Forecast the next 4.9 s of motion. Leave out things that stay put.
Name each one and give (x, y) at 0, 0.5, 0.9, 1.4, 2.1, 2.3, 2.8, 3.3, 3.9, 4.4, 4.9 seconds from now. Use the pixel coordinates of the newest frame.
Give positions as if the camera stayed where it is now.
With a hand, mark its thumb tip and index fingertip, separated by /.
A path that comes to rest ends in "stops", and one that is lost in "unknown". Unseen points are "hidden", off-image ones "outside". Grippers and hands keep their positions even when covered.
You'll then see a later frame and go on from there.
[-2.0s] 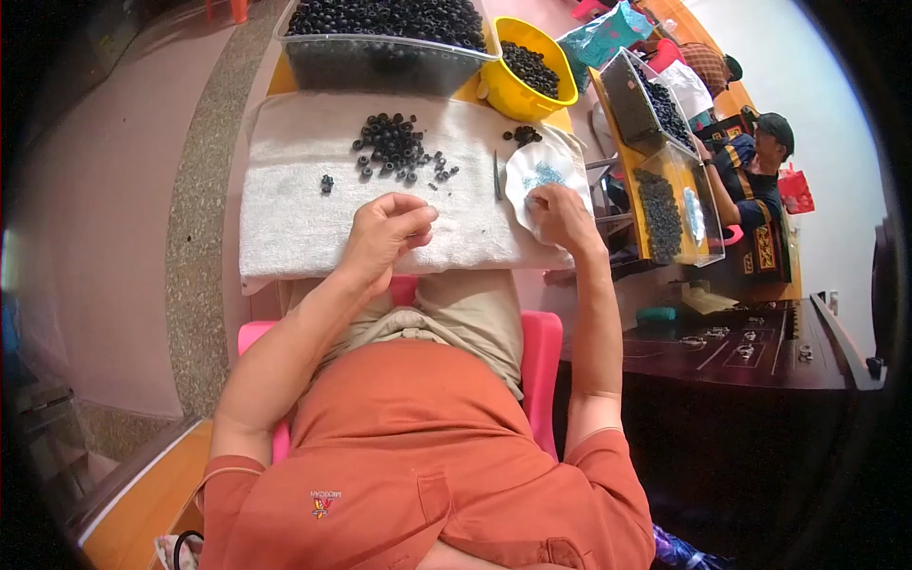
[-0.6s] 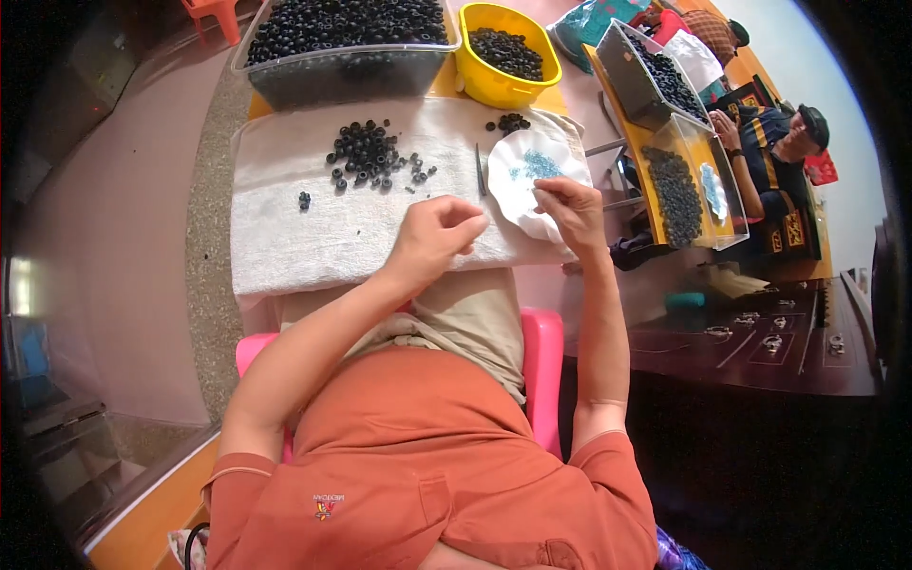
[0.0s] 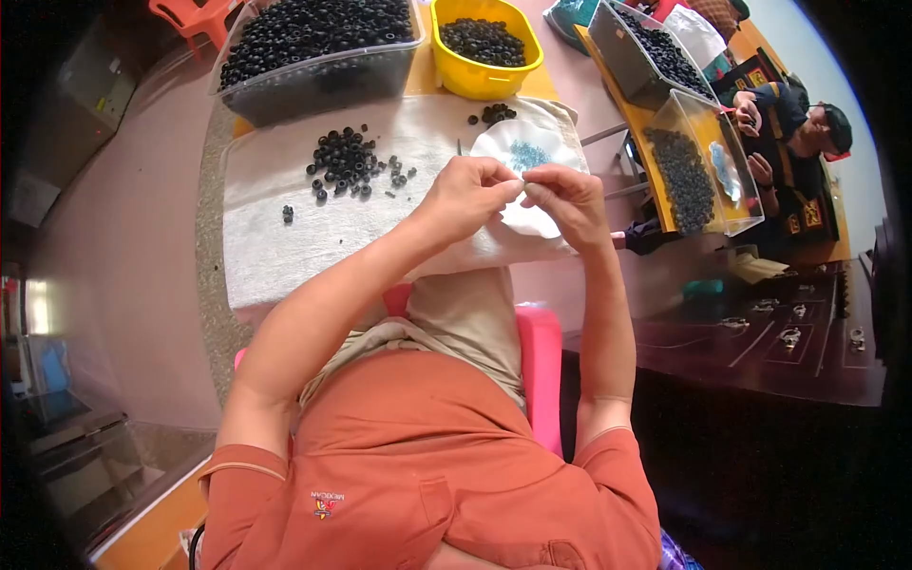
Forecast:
left hand: (519, 186)/(518, 191) (530, 172)/(529, 182) (515, 175)/(511, 180) (473, 210)/(473, 213) (424, 221)/(427, 224) (416, 218)/(419, 222) (405, 216)/(410, 218) (405, 219)/(411, 222) (384, 205)/(389, 204) (383, 205)/(386, 200) (403, 225)/(408, 222)
right hand: (528, 188)/(522, 176) (537, 178)/(532, 169) (532, 176)/(532, 166) (532, 193)/(522, 184) (530, 201)/(524, 200) (532, 198)/(527, 199) (526, 203)/(531, 200) (532, 205)/(531, 203) (456, 228)/(455, 222) (442, 214)/(440, 206) (421, 223)/(419, 217)

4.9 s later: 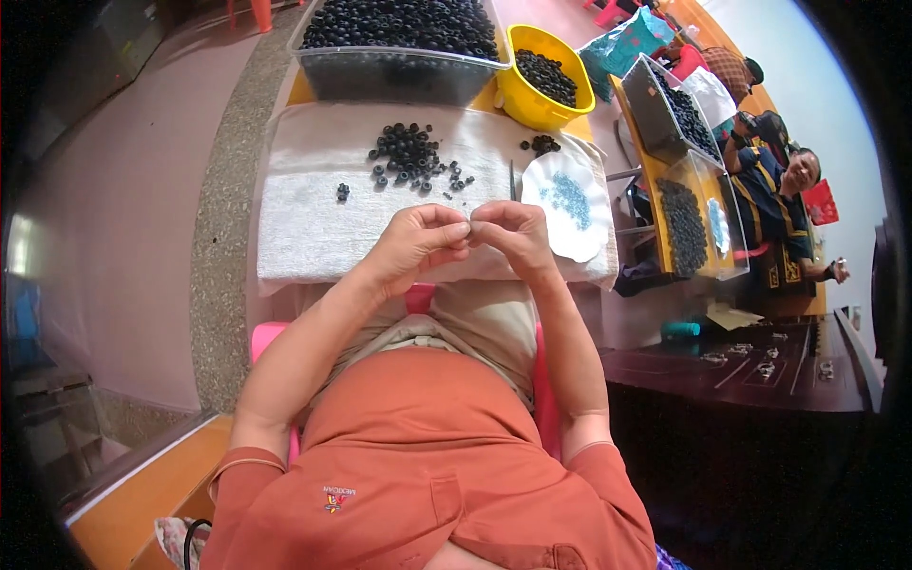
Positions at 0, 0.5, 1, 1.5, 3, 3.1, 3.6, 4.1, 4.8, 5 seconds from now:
small dark plastic cap: hidden hidden hidden hidden (472, 189) (472, 189) (469, 195) (458, 208) (454, 203) (453, 202)
left hand: (462, 226)/(464, 225) (455, 217)/(458, 216) (441, 201)/(443, 196) (423, 188)/(426, 184) (436, 198)/(434, 194) (436, 198)/(434, 195) (439, 201)/(438, 197) (447, 208)/(447, 204) stops
right hand: (475, 228)/(473, 222) (471, 232)/(464, 222) (460, 234)/(459, 207) (477, 197)/(468, 180) (477, 194)/(470, 186) (478, 194)/(471, 186) (476, 196)/(469, 190) (466, 208)/(459, 202) (461, 206)/(452, 205) (461, 203)/(451, 202)

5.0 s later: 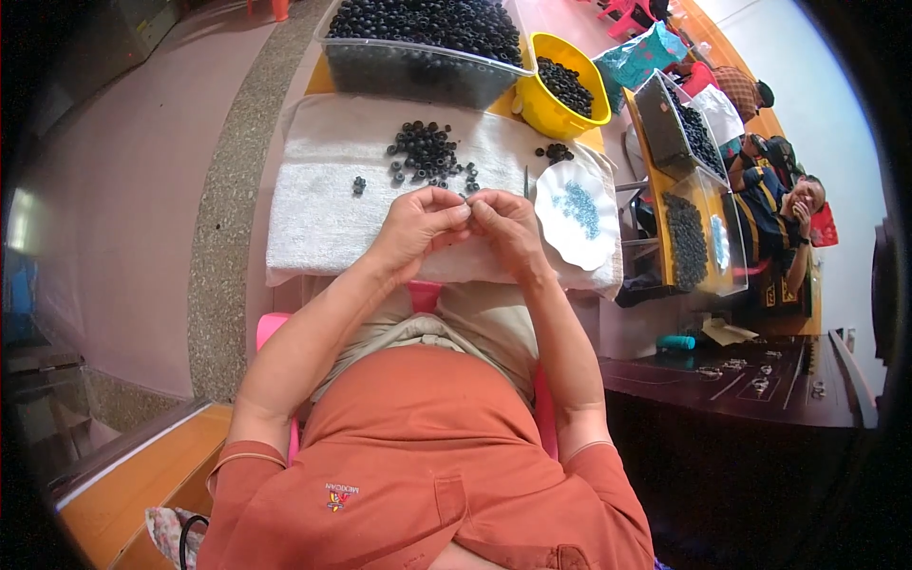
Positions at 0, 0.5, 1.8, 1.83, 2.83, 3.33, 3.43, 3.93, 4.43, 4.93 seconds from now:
small dark plastic cap: (469, 204) (462, 201) hidden hidden (470, 213) (474, 212) (475, 212) (478, 212) (481, 212) (488, 219)
left hand: (462, 209)/(461, 203) (455, 201)/(454, 197) (458, 204)/(458, 201) (458, 204)/(458, 202) (464, 209)/(465, 207) (470, 210)/(470, 209) (470, 212)/(470, 211) (469, 209)/(469, 208) (479, 220)/(479, 213) (482, 226)/(482, 220)
right hand: (476, 205)/(466, 204) (462, 213)/(463, 196) (462, 212)/(470, 198) (462, 213)/(469, 199) (473, 218)/(468, 207) (479, 220)/(477, 215) (479, 220)/(478, 215) (479, 219)/(476, 212) (489, 214)/(480, 211) (494, 215)/(492, 215)

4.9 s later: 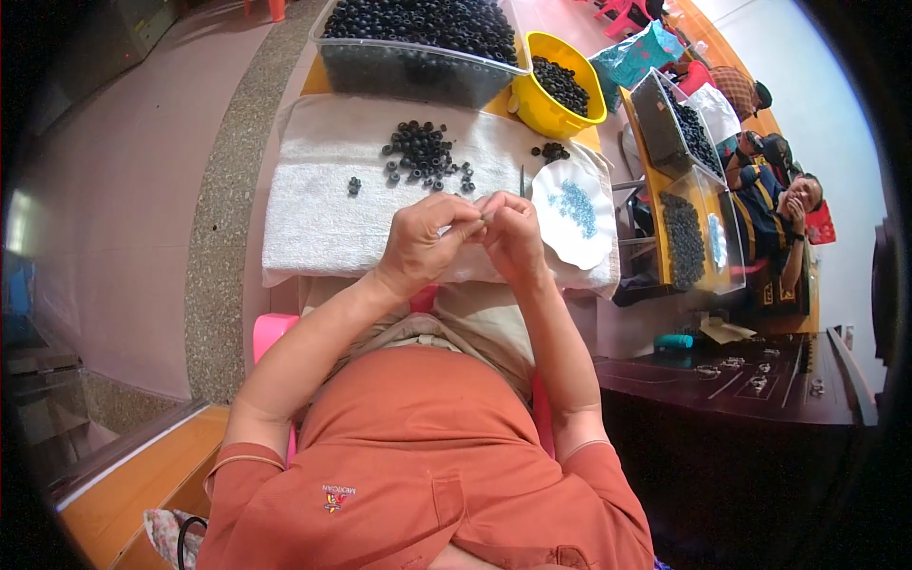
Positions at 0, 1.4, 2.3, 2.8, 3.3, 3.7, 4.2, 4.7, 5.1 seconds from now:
small dark plastic cap: (483, 218) hidden hidden (479, 215) (480, 213) (469, 201) (468, 202) hidden hidden
left hand: (477, 225)/(477, 219) (458, 198)/(459, 199) (466, 213)/(464, 204) (467, 219)/(468, 210) (470, 221)/(468, 215) (464, 207)/(461, 203) (463, 204)/(462, 201) (463, 208)/(467, 204) (463, 213)/(468, 211)
right hand: (490, 214)/(487, 215) (472, 209)/(471, 198) (480, 207)/(475, 217) (486, 213)/(482, 235) (487, 208)/(482, 230) (474, 214)/(469, 201) (472, 215)/(475, 204) (465, 222)/(477, 217) (461, 222)/(479, 224)

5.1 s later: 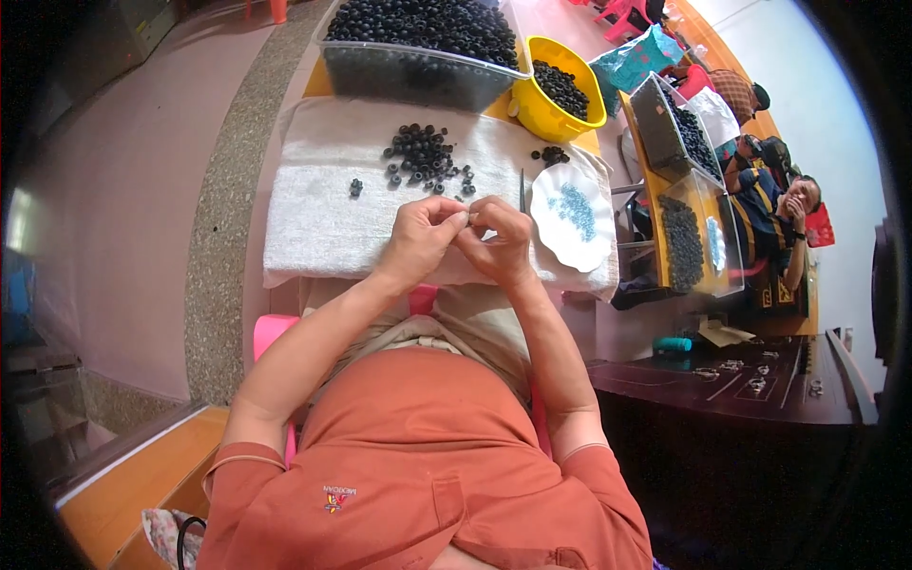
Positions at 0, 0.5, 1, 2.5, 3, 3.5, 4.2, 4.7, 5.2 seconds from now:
right hand: (462, 225)/(480, 227) (462, 223)/(479, 228) (465, 222)/(476, 222) (482, 200)/(476, 223) (475, 204)/(472, 221) (474, 210)/(470, 205) (473, 212)/(469, 198) (474, 213)/(474, 199) (476, 213)/(477, 202)

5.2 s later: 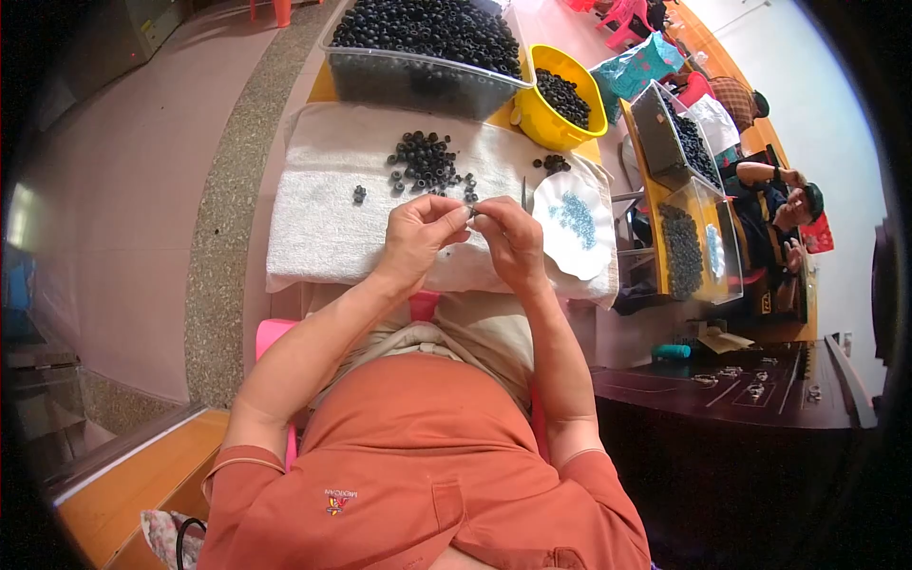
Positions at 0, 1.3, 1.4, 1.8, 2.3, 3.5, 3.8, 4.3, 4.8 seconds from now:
small dark plastic cap: (472, 212) (472, 212) (473, 212) (475, 215) (476, 214) (484, 216) (489, 220) stops
left hand: (463, 210)/(465, 208) (460, 210)/(462, 209) (461, 211)/(462, 209) (464, 213)/(464, 213) (464, 214)/(466, 213) (473, 220)/(472, 215) (477, 223)/(476, 220) (481, 226)/(479, 221) (483, 232)/(480, 222)
right hand: (478, 221)/(479, 210) (474, 225)/(479, 210) (474, 225)/(478, 210) (475, 225)/(477, 215) (478, 229)/(479, 212) (484, 230)/(488, 213) (489, 234)/(494, 217) stops

